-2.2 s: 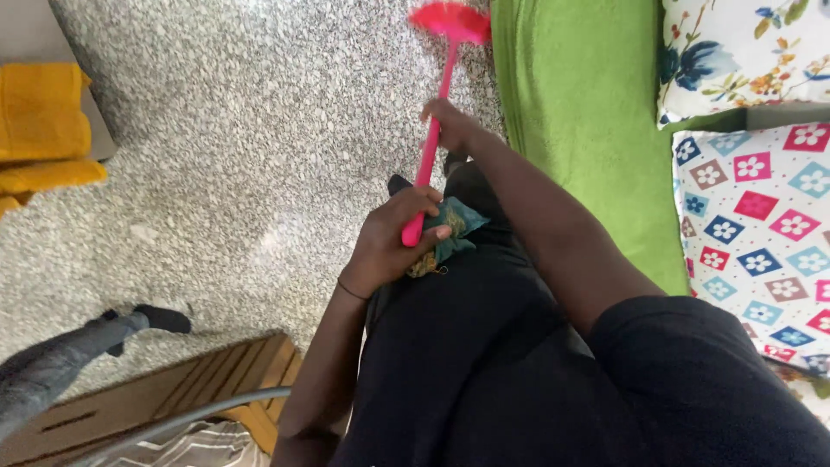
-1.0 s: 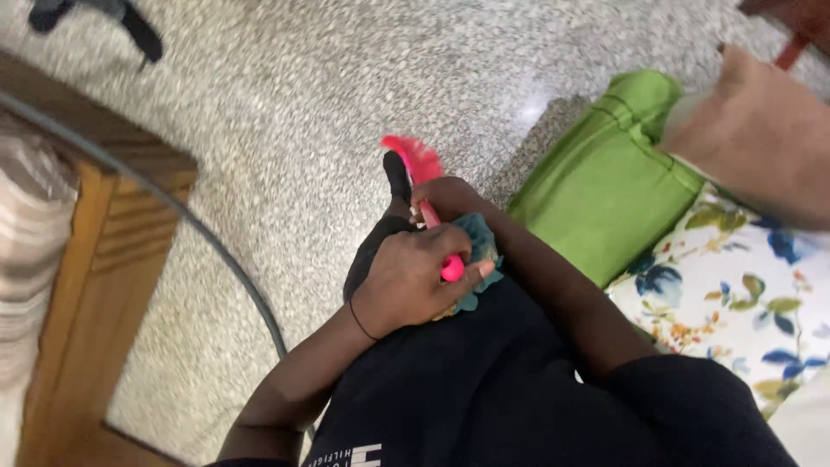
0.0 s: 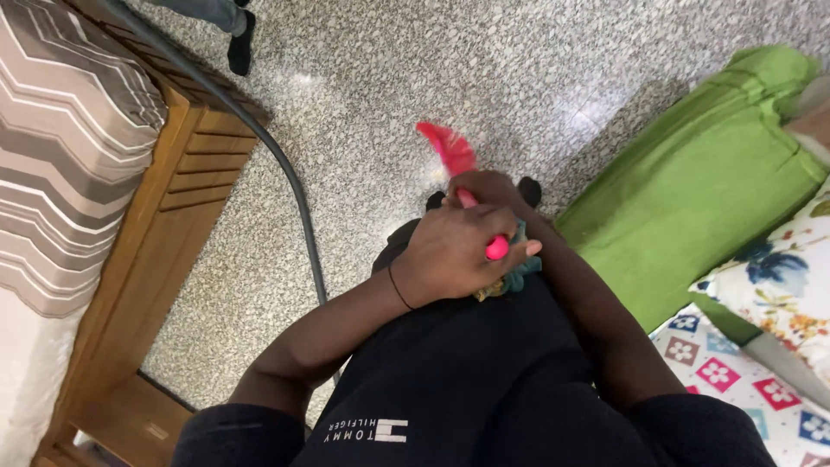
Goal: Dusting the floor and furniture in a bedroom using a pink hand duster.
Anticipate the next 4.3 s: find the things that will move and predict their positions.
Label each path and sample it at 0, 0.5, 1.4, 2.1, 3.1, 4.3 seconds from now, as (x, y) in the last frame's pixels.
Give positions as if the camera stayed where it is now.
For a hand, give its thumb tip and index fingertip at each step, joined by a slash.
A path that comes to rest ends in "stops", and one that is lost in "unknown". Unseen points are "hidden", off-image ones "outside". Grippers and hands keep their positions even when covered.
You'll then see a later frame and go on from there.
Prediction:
pink long-handled duster: (467, 195) (539, 150) (681, 34) outside outside outside
teal and gold cloth: (516, 266) (544, 252) (732, 84) outside outside outside
left hand: (533, 255)/(501, 241) (549, 239)/(534, 232) (714, 58)/(704, 62) outside outside outside
right hand: (457, 199)/(461, 189) (518, 143)/(525, 138) (605, 66)/(619, 59) outside outside outside

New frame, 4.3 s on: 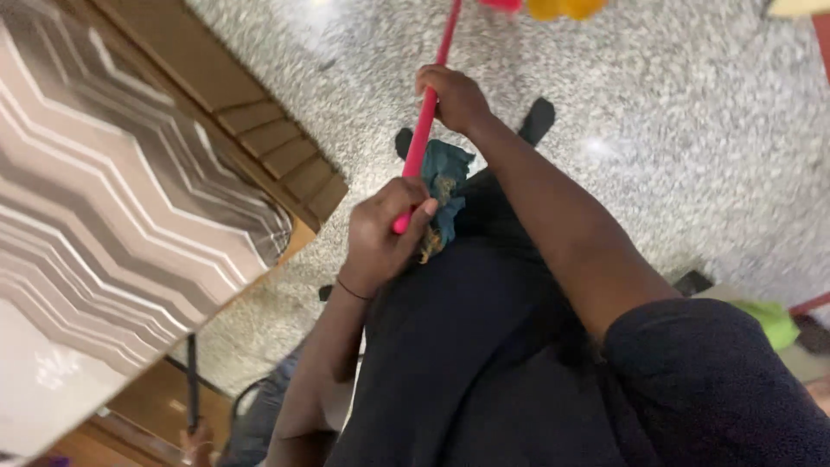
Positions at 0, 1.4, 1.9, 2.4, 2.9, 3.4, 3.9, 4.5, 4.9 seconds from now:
pink long-handled duster: (429, 99) (462, 308) (498, 310) (468, 450) (490, 407) (476, 440) (458, 355) (357, 391) (396, 362)
teal and gold cloth: (444, 192) (529, 392) (551, 428) outside outside outside outside (401, 459) (386, 457)
left hand: (432, 202)/(423, 202) (525, 403)/(514, 414) (547, 429)/(532, 432) outside outside outside outside/(475, 464) outside (381, 465)/(370, 455)
right hand: (418, 106)/(422, 91) (466, 297)/(463, 293) (491, 278)/(488, 268) (464, 404)/(462, 393) (496, 366)/(496, 362) (472, 392)/(470, 378) (460, 321)/(468, 314) (372, 366)/(370, 364) (409, 329)/(416, 317)

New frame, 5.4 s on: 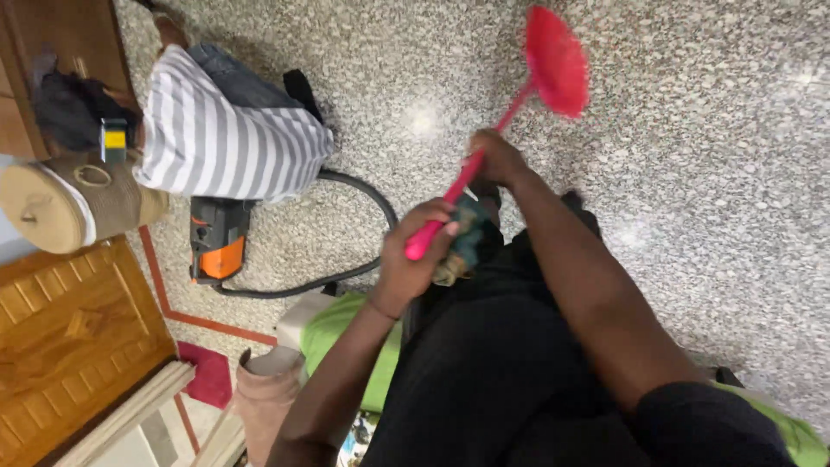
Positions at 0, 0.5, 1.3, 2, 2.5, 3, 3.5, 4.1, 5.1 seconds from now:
pink long-handled duster: (484, 150) (485, 262) (534, 319) (416, 316) (354, 301) (514, 364) (532, 245) (670, 261) (655, 90)
teal and gold cloth: (463, 239) (498, 387) (515, 408) (355, 416) (336, 382) (400, 448) (520, 352) (603, 348) (573, 115)
left hand: (457, 230)/(447, 218) (490, 400)/(470, 399) (509, 433)/(506, 404) (342, 464)/(336, 423) (347, 455)/(334, 414) (414, 456)/(419, 428) (518, 378)/(511, 347) (614, 342)/(611, 323) (572, 101)/(578, 80)
right hand: (460, 162)/(474, 154) (464, 251)/(479, 243) (529, 287)/(534, 277) (435, 292)/(443, 287) (369, 282)/(373, 274) (520, 318)/(529, 323) (508, 227)/(512, 222) (624, 245)/(637, 238) (626, 117)/(635, 106)

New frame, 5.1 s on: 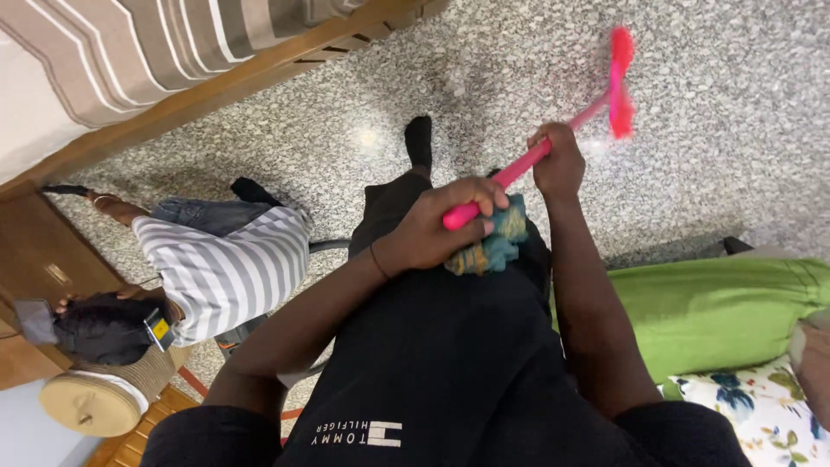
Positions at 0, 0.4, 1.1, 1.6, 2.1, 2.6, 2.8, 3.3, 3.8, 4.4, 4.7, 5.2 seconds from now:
pink long-handled duster: (545, 148) (441, 133) (564, 120) (572, 163) (618, 206) (645, 252) (641, 234) (627, 272) (614, 280) (619, 288) (662, 262) (814, 175)
teal and gold cloth: (494, 240) (458, 214) (601, 230) (631, 262) (708, 308) (762, 346) (750, 320) (748, 329) (724, 319) (722, 290) (793, 244) outside
left hand: (488, 228)/(485, 215) (464, 229)/(447, 211) (583, 223)/(576, 223) (606, 261)/(600, 259) (697, 309)/(683, 305) (747, 352)/(738, 355) (738, 324)/(720, 325) (734, 337)/(730, 338) (713, 326)/(716, 330) (720, 301)/(718, 301) (825, 237)/(814, 242) outside
right hand: (536, 141)/(538, 132) (435, 143)/(434, 136) (539, 128)/(538, 119) (549, 153)/(543, 145) (588, 192)/(584, 187) (610, 221)/(603, 220) (621, 217)/(595, 208) (618, 246)/(600, 247) (610, 249)/(596, 247) (622, 244)/(607, 244) (656, 209)/(637, 216) (783, 125)/(758, 137)

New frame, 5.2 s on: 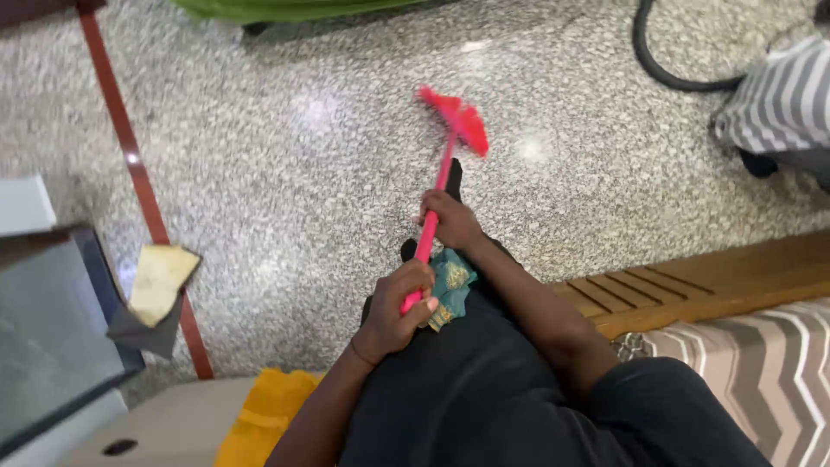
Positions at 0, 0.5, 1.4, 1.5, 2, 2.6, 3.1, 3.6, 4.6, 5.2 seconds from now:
pink long-handled duster: (436, 208) (503, 157) (351, 138) (355, 173) (330, 364) outside outside outside outside outside
teal and gold cloth: (449, 285) (480, 234) (419, 358) (473, 355) (542, 378) (511, 370) (528, 321) (594, 451) outside outside
left hand: (435, 302)/(426, 297) (472, 231)/(475, 216) (417, 344)/(415, 342) (447, 350)/(454, 351) (519, 395)/(517, 400) (497, 379)/(507, 383) (507, 346)/(513, 335) outside/(592, 462) outside outside
right hand: (413, 226)/(423, 216) (477, 179)/(488, 170) (341, 164)/(336, 157) (346, 193)/(340, 187) (342, 387)/(340, 379) outside outside outside outside outside

